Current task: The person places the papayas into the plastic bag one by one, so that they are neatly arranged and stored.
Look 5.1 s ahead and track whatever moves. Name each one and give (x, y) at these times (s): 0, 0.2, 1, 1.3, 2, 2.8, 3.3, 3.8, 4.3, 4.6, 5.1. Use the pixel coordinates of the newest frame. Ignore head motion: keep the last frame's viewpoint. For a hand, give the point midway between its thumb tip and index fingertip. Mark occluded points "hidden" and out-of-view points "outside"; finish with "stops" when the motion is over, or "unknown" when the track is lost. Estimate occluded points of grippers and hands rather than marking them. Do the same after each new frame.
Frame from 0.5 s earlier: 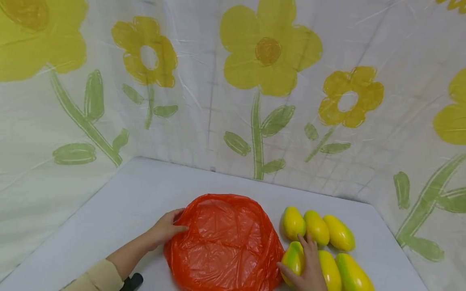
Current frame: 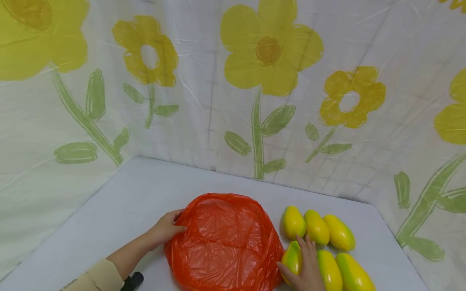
yellow-green papaya: (293, 263) (293, 263) (292, 261) (293, 260) (292, 260) (296, 250) (289, 238) (269, 221) (248, 213) (233, 209) (216, 205)

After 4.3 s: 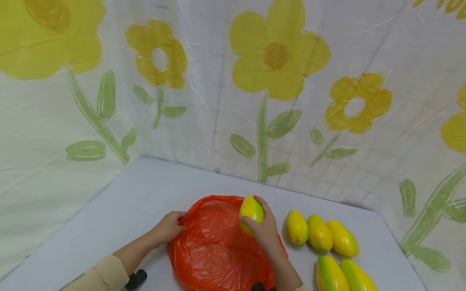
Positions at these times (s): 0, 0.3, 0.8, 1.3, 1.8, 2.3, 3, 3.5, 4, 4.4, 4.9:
yellow-green papaya: (251, 215) (237, 210) (220, 206) (209, 211) (204, 217) (203, 217) (204, 218) stops
right hand: (245, 206) (230, 202) (213, 198) (201, 204) (196, 210) (195, 211) (198, 208) (200, 209) (199, 209) (211, 203) (241, 194)

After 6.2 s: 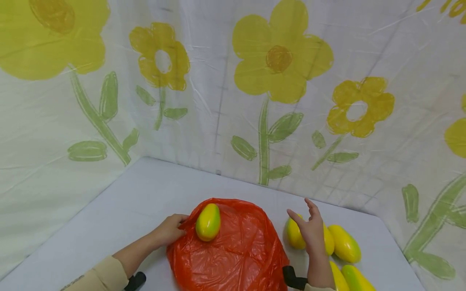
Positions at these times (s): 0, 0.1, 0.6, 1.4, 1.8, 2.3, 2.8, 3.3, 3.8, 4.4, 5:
yellow papaya: (295, 233) (295, 233) (295, 233) (294, 230) (291, 229) (287, 227) (287, 227) (287, 226) (291, 218) (281, 213) (259, 208)
right hand: (296, 205) (298, 206) (299, 211) (288, 218) (287, 219) (283, 219) (284, 218) (284, 217) (288, 209) (278, 203) (256, 200)

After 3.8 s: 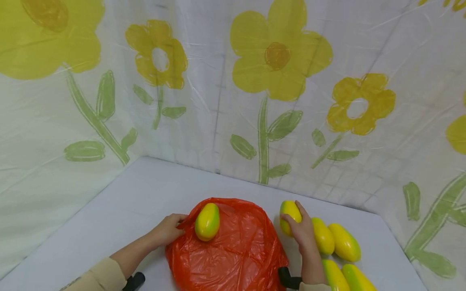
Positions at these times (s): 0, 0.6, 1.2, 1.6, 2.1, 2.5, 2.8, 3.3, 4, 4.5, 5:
yellow papaya: (291, 217) (281, 212) (259, 208) (248, 206) (236, 207) (233, 207) (230, 211) (227, 216) (227, 217) (228, 218) (231, 219)
right hand: (288, 208) (278, 203) (255, 199) (245, 197) (233, 198) (228, 199) (226, 202) (222, 206) (223, 206) (224, 204) (231, 203)

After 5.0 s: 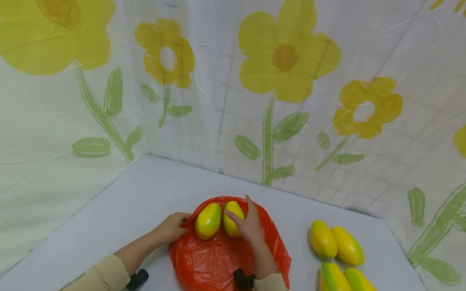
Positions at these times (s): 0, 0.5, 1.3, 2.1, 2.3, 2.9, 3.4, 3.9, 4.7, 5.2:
yellow-green papaya: (335, 280) (335, 280) (335, 280) (335, 280) (335, 280) (335, 280) (327, 281) (326, 282) (327, 279) (319, 269)
right hand: (235, 204) (251, 205) (299, 222) (326, 245) (330, 250) (329, 259) (313, 268) (309, 271) (313, 266) (309, 249)

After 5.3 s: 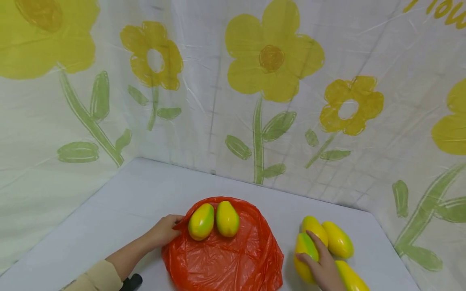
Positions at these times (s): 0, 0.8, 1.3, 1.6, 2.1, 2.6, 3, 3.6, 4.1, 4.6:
yellow-green papaya: (307, 257) (282, 221) (260, 212) (254, 213) (251, 213) (249, 215) (248, 217) stops
right hand: (299, 240) (276, 208) (253, 200) (248, 202) (244, 203) (242, 204) (241, 206) (240, 207) (239, 205) (246, 201)

